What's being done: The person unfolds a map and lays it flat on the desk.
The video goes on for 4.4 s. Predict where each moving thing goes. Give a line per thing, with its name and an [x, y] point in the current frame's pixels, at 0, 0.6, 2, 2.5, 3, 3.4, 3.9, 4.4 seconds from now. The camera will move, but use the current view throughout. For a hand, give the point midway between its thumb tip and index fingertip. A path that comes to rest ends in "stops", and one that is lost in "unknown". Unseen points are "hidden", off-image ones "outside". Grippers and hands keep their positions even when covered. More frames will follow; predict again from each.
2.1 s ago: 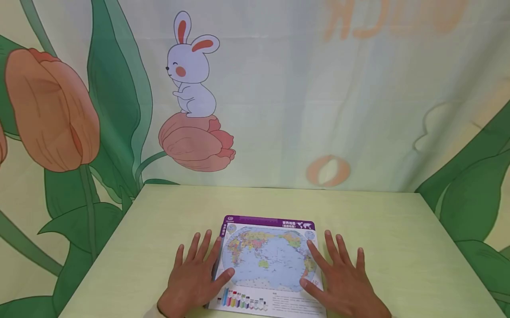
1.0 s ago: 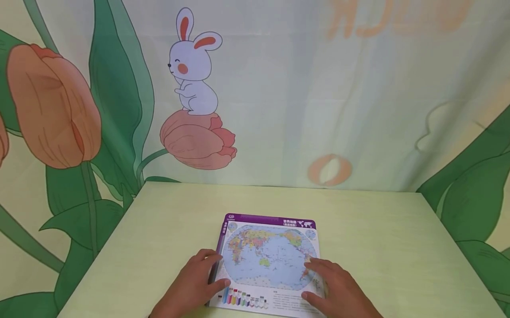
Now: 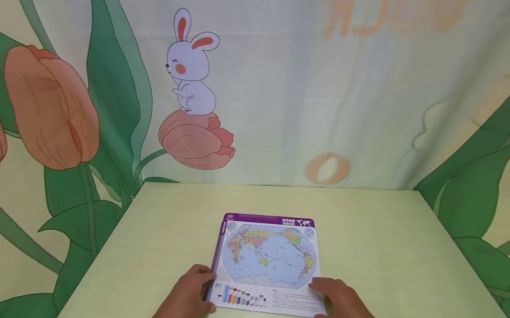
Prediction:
folding world map with purple border: [267, 262] [266, 262] [265, 255] stops
left hand: [221, 282] [220, 282] [232, 292] unknown
right hand: [303, 290] [307, 291] [317, 255] [316, 246] [313, 245] [280, 271] [252, 299] [245, 300]

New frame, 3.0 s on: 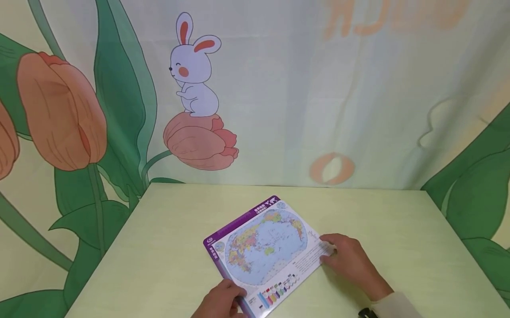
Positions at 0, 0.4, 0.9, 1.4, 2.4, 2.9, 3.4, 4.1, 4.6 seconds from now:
right hand: [315, 242] [284, 268] [259, 298] [252, 299] [266, 300] [280, 290] [294, 274] [300, 273] [292, 275]

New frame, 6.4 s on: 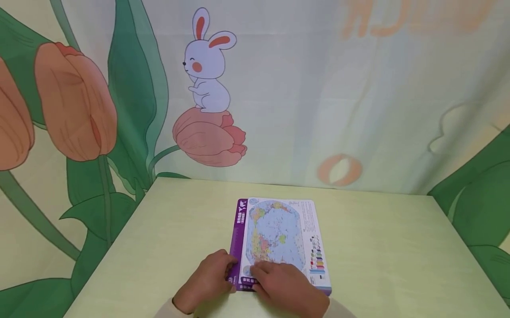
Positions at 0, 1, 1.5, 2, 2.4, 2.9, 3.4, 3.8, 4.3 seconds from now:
folding world map with purple border: [279, 243] [281, 241] [281, 242] [281, 242] [281, 238] [278, 237] [294, 237] [313, 241] [326, 249]
left hand: [239, 267] [240, 267] [240, 267] [240, 266] [231, 259] [214, 254] [202, 253] stops
right hand: [252, 270] [282, 265] [297, 264] [303, 265] [313, 254] [333, 248] [371, 258] [418, 284] [441, 298]

